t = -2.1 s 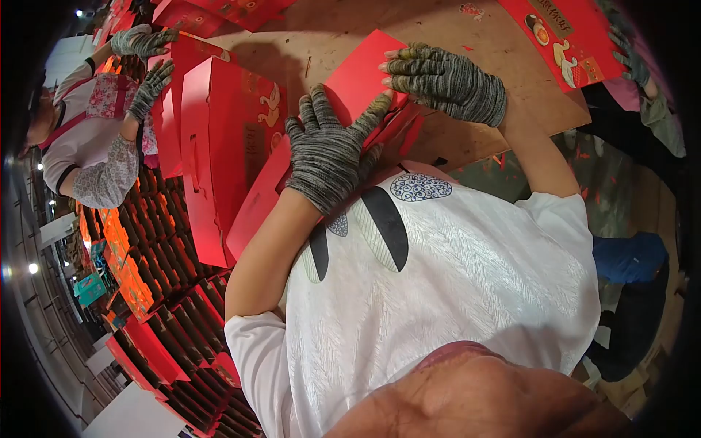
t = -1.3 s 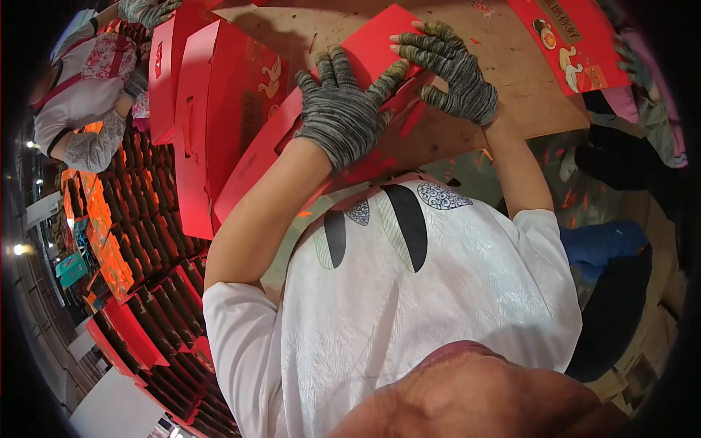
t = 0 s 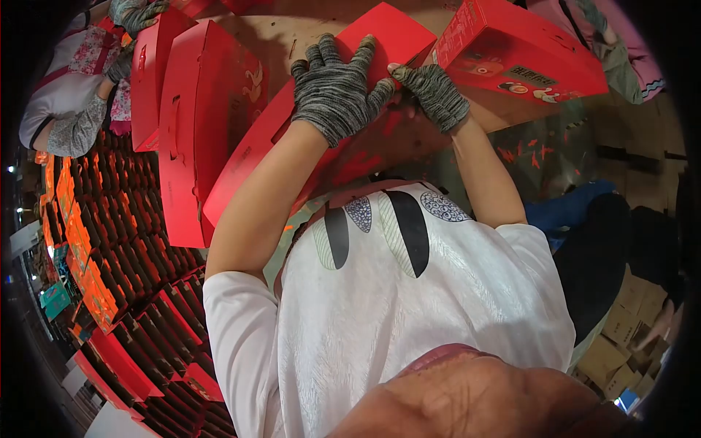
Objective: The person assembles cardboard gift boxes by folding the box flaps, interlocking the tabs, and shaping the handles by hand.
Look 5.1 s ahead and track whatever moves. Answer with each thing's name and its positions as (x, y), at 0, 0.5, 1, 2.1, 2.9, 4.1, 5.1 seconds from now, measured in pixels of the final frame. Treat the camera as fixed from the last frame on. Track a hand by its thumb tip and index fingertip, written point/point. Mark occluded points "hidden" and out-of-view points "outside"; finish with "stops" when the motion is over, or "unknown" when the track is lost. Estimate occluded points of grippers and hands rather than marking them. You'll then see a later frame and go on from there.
red cardboard gift box: (318, 115) (317, 113) (309, 120) (312, 171) (313, 166) (306, 173) (301, 194)
left hand: (382, 82)/(366, 35) (384, 86)/(373, 36) (389, 75)/(377, 34) (261, 232)/(275, 187) (306, 229)/(308, 190) (307, 231)/(308, 193) (296, 243)/(252, 209)
right hand: (391, 67)/(389, 89) (391, 75)/(392, 85) (414, 56)/(407, 60) (332, 185)/(301, 139) (336, 185)/(310, 150) (327, 197)/(296, 164) (335, 192)/(267, 164)

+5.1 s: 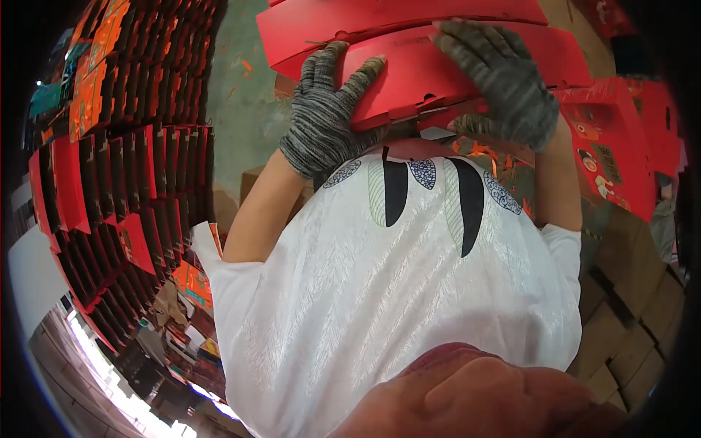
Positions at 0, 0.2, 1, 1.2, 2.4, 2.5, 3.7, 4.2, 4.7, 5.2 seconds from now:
red cardboard gift box: (438, 82) (437, 79) (432, 75) (438, 72) (440, 75) (445, 74) (472, 83) (480, 76) (484, 78) (491, 91)
left hand: (380, 125)/(379, 56) (389, 126)/(388, 64) (388, 123)/(397, 69) (389, 123)/(399, 74) (351, 79)/(370, 41) (352, 68)/(362, 32) (406, 124)/(447, 72) (426, 132)/(441, 47) (419, 130)/(461, 81) (422, 134)/(466, 96)
right hand: (461, 108)/(440, 33) (454, 97)/(404, 24) (498, 140)/(469, 106) (465, 96)/(421, 36) (490, 85)/(457, 50) (476, 139)/(465, 121) (442, 114)/(443, 79) (474, 126)/(462, 117) (457, 115)/(458, 111) (460, 128)/(466, 120)

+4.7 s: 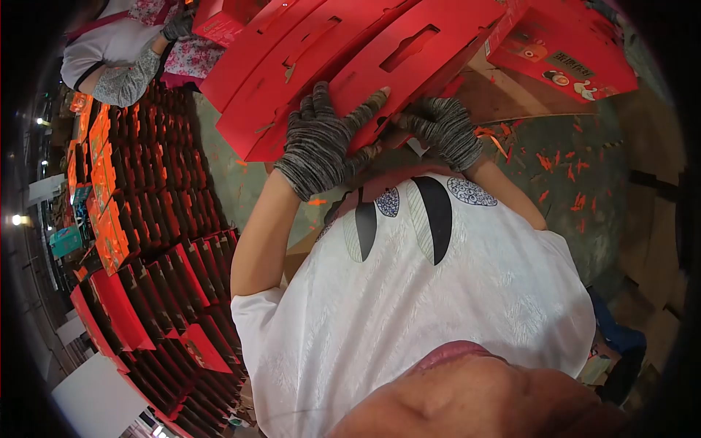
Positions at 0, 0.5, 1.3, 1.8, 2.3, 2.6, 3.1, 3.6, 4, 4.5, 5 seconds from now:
red cardboard gift box: (400, 74) (413, 81) (421, 86) (406, 81) (401, 83) (399, 82) (394, 82) (397, 80) (402, 86) (401, 79) (408, 78)
left hand: (376, 150)/(381, 90) (380, 152)/(393, 99) (379, 156)/(396, 104) (373, 140)/(378, 92) (368, 145)/(388, 93) (370, 133)/(391, 92) (385, 138)/(394, 92) (392, 140)/(371, 71) (381, 132)/(375, 75) (371, 136)/(352, 72) (367, 134)/(346, 74)
right hand: (398, 119)/(401, 115) (412, 127)/(414, 117) (429, 112)/(426, 103) (403, 103)/(409, 98) (398, 109)/(412, 101) (421, 98)/(418, 98) (405, 86)/(395, 88) (392, 93)/(392, 113) (395, 93)/(384, 113) (388, 101)/(393, 123) (389, 97)/(378, 113)

